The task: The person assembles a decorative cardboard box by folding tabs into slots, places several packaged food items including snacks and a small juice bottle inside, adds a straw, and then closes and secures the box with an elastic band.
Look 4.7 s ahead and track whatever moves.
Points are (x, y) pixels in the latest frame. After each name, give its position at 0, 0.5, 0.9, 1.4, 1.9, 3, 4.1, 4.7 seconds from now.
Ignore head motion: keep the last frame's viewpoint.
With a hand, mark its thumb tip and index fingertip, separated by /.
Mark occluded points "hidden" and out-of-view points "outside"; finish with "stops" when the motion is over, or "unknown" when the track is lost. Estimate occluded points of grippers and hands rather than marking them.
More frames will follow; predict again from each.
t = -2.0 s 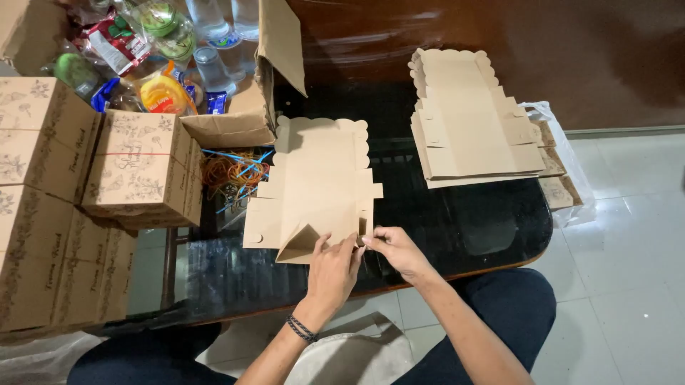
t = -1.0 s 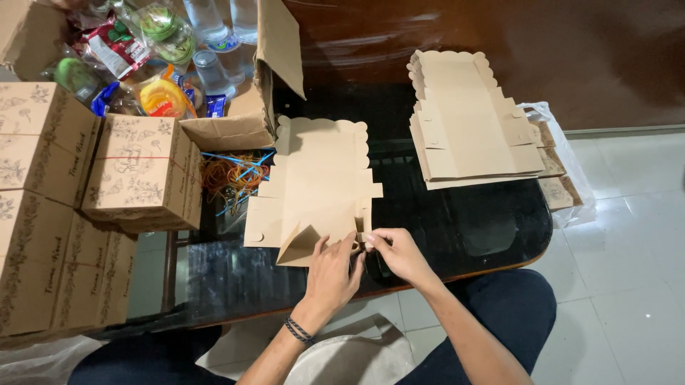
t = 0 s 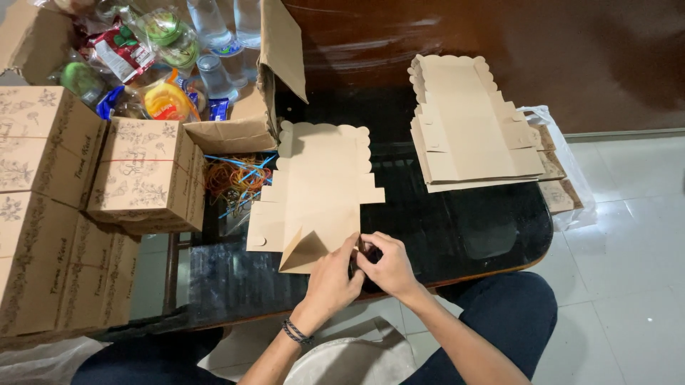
scalloped kraft cardboard box: (322, 203) (325, 205) (327, 204) (322, 204) (339, 198) stops
left hand: (360, 273)/(359, 236) (367, 274)/(363, 243) (293, 261)/(287, 239) (272, 251)/(256, 256) (287, 251)/(292, 258) (316, 255)/(324, 262) stops
right hand: (353, 252)/(355, 244) (372, 245)/(384, 252) (368, 231)/(396, 249) (299, 275)/(299, 234) (321, 263)/(325, 255) (330, 258)/(333, 262) (327, 263)/(324, 263) (328, 261)/(325, 258)

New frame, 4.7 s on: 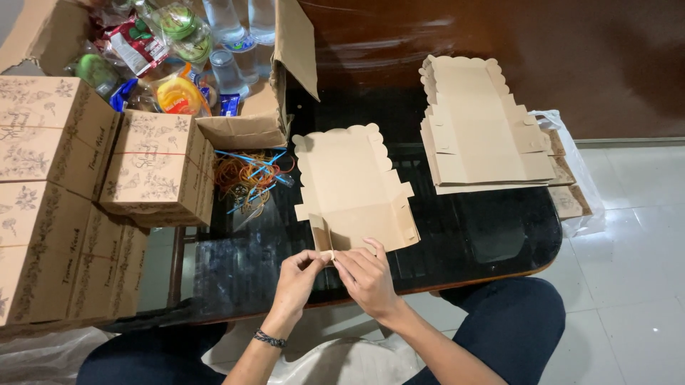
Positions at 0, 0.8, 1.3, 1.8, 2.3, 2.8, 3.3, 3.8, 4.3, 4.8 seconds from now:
left hand: (329, 253)/(333, 262) (329, 254)/(331, 265) (329, 254)/(333, 262) (330, 254)/(331, 269) (315, 253)/(324, 258) (322, 255)/(330, 263) (327, 254)/(334, 263) (326, 253)/(334, 262) (328, 256)/(336, 252) (329, 246)/(324, 247)
right hand: (336, 260)/(333, 256) (335, 262)/(331, 259) (336, 261)/(335, 261) (335, 263)/(331, 259) (336, 262)/(336, 259) (335, 263)/(336, 260) (336, 261)/(336, 261) (335, 262)/(335, 264) (333, 264)/(330, 258) (330, 279)/(322, 254)

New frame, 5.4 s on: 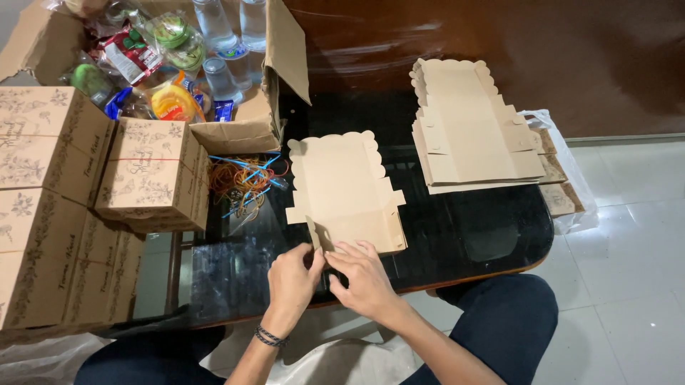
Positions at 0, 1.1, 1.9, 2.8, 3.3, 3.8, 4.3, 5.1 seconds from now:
scalloped kraft cardboard box: (344, 201) (345, 215) (339, 216) (335, 215) (338, 218) (335, 227) stops
left hand: (318, 251)/(309, 269) (301, 245)/(278, 278) (307, 225)/(296, 212) (302, 206)/(295, 202) (310, 211)/(311, 202) (302, 202)/(302, 220) (312, 194)/(312, 207) (302, 197)/(269, 178)
right hand: (332, 275)/(323, 256) (372, 242)/(401, 221) (369, 239)/(374, 213) (370, 255)/(366, 223) (369, 263)/(377, 217) (371, 256)/(373, 223) (368, 255)/(371, 221) (364, 255)/(369, 211)

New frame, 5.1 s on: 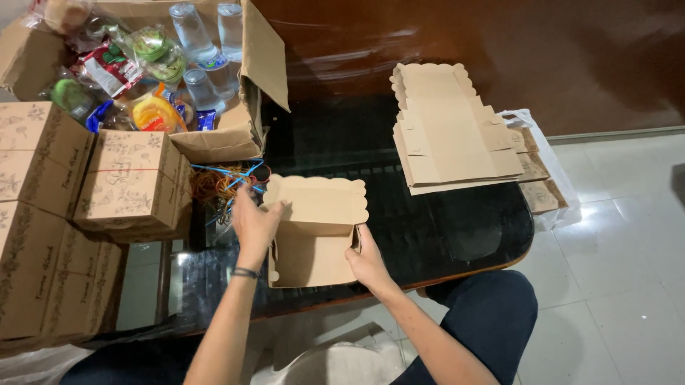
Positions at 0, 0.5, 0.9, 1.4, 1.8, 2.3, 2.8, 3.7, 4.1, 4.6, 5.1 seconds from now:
left hand: (284, 202)/(251, 184) (350, 233)/(349, 242) (347, 233)/(350, 236) (338, 234)/(341, 236) (336, 235)/(338, 237) (337, 235)/(340, 236) (341, 235)/(343, 237) (341, 243)/(348, 234) (349, 251)/(347, 232) (359, 264)/(350, 229) (364, 265)/(355, 232)
right hand: (344, 257)/(350, 214) (347, 251)/(344, 224) (351, 246)/(354, 233) (356, 240)/(348, 243) (351, 240)/(346, 244) (351, 235)/(345, 242) (353, 238)/(348, 242) (351, 238)/(347, 240) (353, 237)/(347, 240) (357, 237)/(353, 242) (359, 237)/(351, 241)

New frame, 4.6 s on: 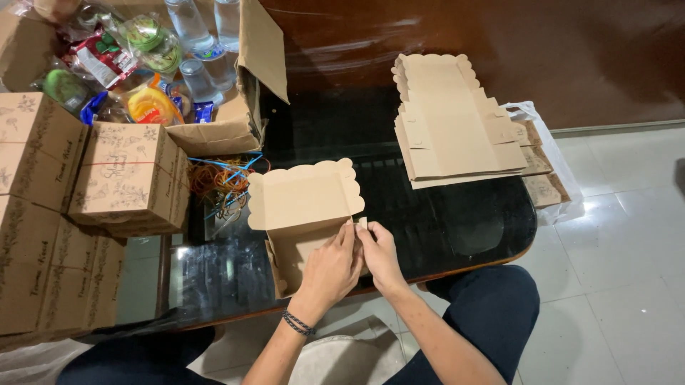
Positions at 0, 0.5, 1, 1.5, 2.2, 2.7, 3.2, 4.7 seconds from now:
scalloped kraft cardboard box: (310, 228) (314, 226) (310, 227) (311, 227) (310, 226) (309, 226) (321, 220) (337, 231)
left hand: (359, 257)/(351, 222) (365, 258)/(356, 226) (358, 251)/(352, 222) (351, 254)/(351, 221) (352, 256)/(351, 221) (338, 257)/(347, 225) (267, 252)/(256, 235) (287, 262)/(300, 255)
right hand: (358, 230)/(354, 236) (360, 230)/(352, 234) (351, 231)/(357, 225) (356, 232)/(353, 224) (353, 236)/(346, 223) (352, 228)/(354, 237) (361, 219)/(368, 235) (304, 250)/(302, 249)

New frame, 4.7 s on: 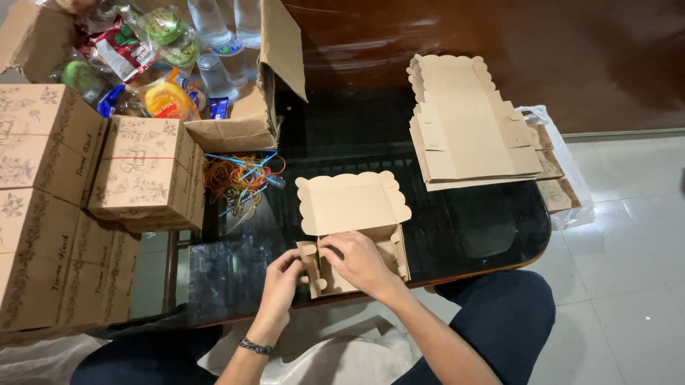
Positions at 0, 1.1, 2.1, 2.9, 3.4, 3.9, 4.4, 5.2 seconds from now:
left hand: (303, 261)/(316, 254) (310, 260)/(320, 258) (315, 261)/(320, 256) (316, 262)/(318, 248) (315, 263)/(323, 252) (314, 262)/(323, 254) (318, 263)/(322, 256) (316, 250)/(306, 231)

